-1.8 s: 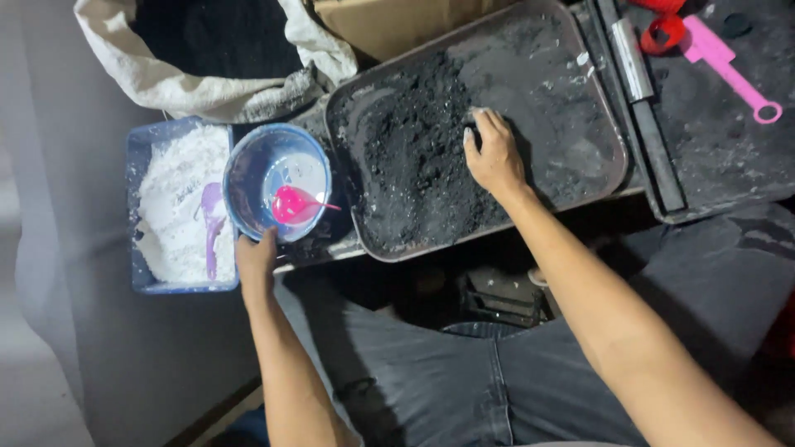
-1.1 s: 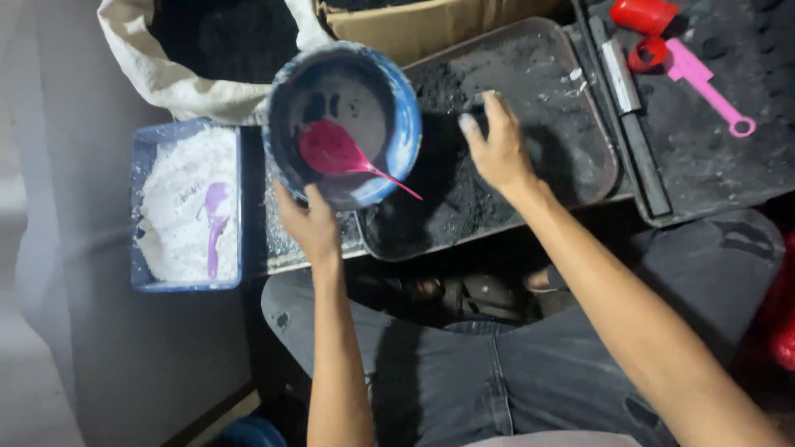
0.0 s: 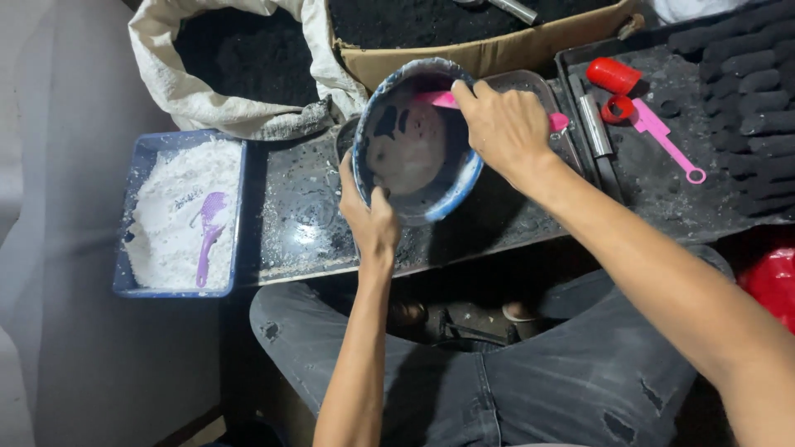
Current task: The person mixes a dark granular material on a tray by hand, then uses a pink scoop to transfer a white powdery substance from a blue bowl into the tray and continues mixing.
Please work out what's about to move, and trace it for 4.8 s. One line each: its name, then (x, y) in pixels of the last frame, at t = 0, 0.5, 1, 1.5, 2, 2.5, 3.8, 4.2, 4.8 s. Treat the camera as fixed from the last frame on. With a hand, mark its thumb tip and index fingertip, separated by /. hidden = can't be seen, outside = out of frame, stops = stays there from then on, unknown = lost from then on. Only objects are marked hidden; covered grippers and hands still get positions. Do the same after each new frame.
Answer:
round blue bowl: (419, 140) (418, 148) (410, 131) (413, 129) (409, 121) (398, 112) (419, 87) (422, 84) (434, 87)
pink plastic scoop: (466, 106) (458, 131) (468, 102) (416, 124) (430, 131) (455, 90) (460, 76) (454, 82) (462, 119)
left hand: (376, 190)/(359, 146) (380, 199)/(356, 150) (372, 187)/(354, 132) (366, 175)/(352, 126) (362, 171)/(343, 120) (362, 171)/(330, 112) (369, 148)/(348, 88) (377, 135)/(364, 89) (384, 141)/(368, 90)
right hand: (482, 100)/(464, 81) (469, 139)/(447, 119) (472, 111)/(451, 94) (425, 128)/(401, 115) (439, 139)/(418, 129) (465, 96)/(470, 105) (478, 80)/(463, 69) (471, 86)/(455, 69) (472, 124)/(456, 114)

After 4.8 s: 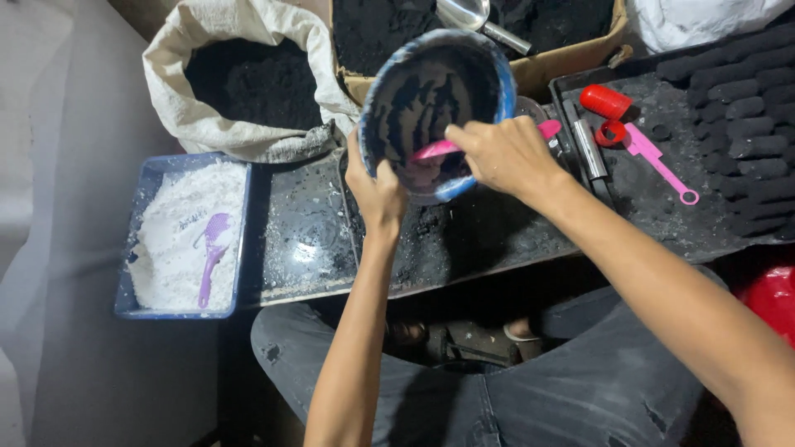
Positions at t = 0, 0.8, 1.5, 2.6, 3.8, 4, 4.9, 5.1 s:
round blue bowl: (436, 115) (434, 103) (420, 99) (425, 103) (443, 113) (445, 109) (356, 112) (353, 119)
pink plastic scoop: (462, 144) (432, 106) (442, 89) (463, 100) (443, 146) (437, 149) (483, 123) (489, 115)
left hand: (388, 166)/(374, 118) (389, 149)/(372, 98) (376, 147)/(353, 91) (382, 153)/(355, 86) (399, 166)/(360, 122) (400, 160)/(361, 127) (329, 171)/(278, 127) (319, 170)/(280, 132)
right hand: (472, 150)/(457, 140) (457, 100)/(433, 103) (467, 80)/(445, 85) (477, 103)/(446, 89) (440, 163)/(451, 141) (436, 158)/(440, 143) (500, 125)/(500, 125) (506, 118)/(496, 116)

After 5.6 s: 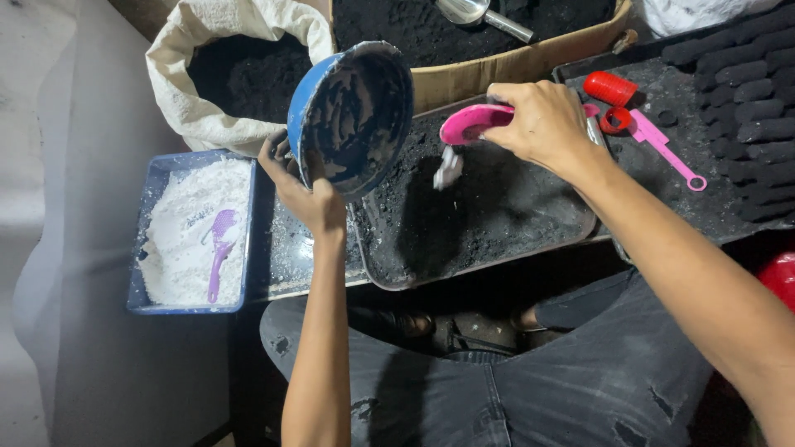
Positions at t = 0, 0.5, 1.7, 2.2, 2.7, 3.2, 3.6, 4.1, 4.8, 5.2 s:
round blue bowl: (352, 122) (366, 121) (411, 101) (435, 93) (415, 99) (431, 93) (412, 85) (424, 102) (426, 111) (384, 105)
pink plastic scoop: (497, 120) (473, 100) (469, 115) (458, 147) (468, 88) (424, 92) (439, 133) (459, 107) (428, 166) (447, 160)
left hand: (320, 173)/(284, 135) (329, 162)/(302, 130) (354, 132)/(335, 88) (380, 130)/(334, 94) (355, 133)/(341, 110) (369, 133)/(367, 113) (359, 138)/(328, 101) (382, 135)/(357, 89) (384, 152)/(353, 117) (353, 151)/(316, 113)
right hand: (479, 130)/(490, 110) (490, 103)/(474, 95) (476, 123)/(478, 124) (460, 161)/(462, 157) (483, 91)/(465, 79) (441, 92)/(422, 79) (447, 134)/(444, 134) (480, 118)/(484, 124) (426, 170)/(431, 167) (441, 172)/(450, 169)

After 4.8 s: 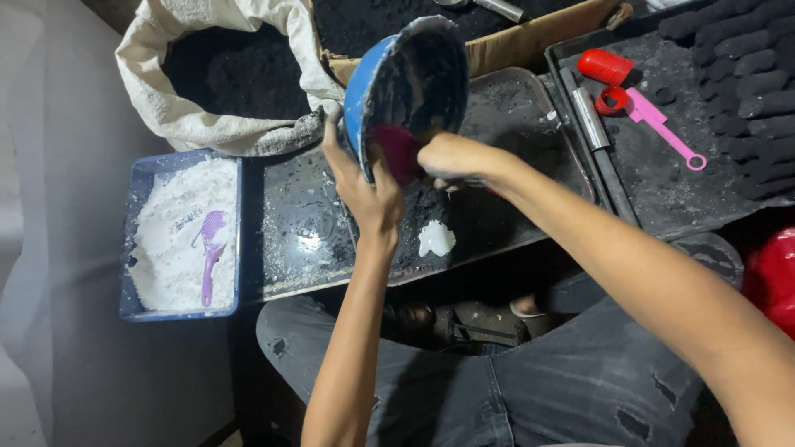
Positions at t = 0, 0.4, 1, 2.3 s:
round blue bowl: (407, 102) (362, 97) (253, 159) (262, 196)
pink plastic scoop: (416, 156) (434, 151) (485, 171) (480, 171)
left hand: (365, 147)/(330, 112) (331, 149)/(290, 110) (228, 199)/(189, 205) (244, 237)/(237, 250)
right hand: (414, 162)/(420, 157) (429, 164)/(438, 161) (488, 176)/(478, 154) (476, 179)/(466, 170)

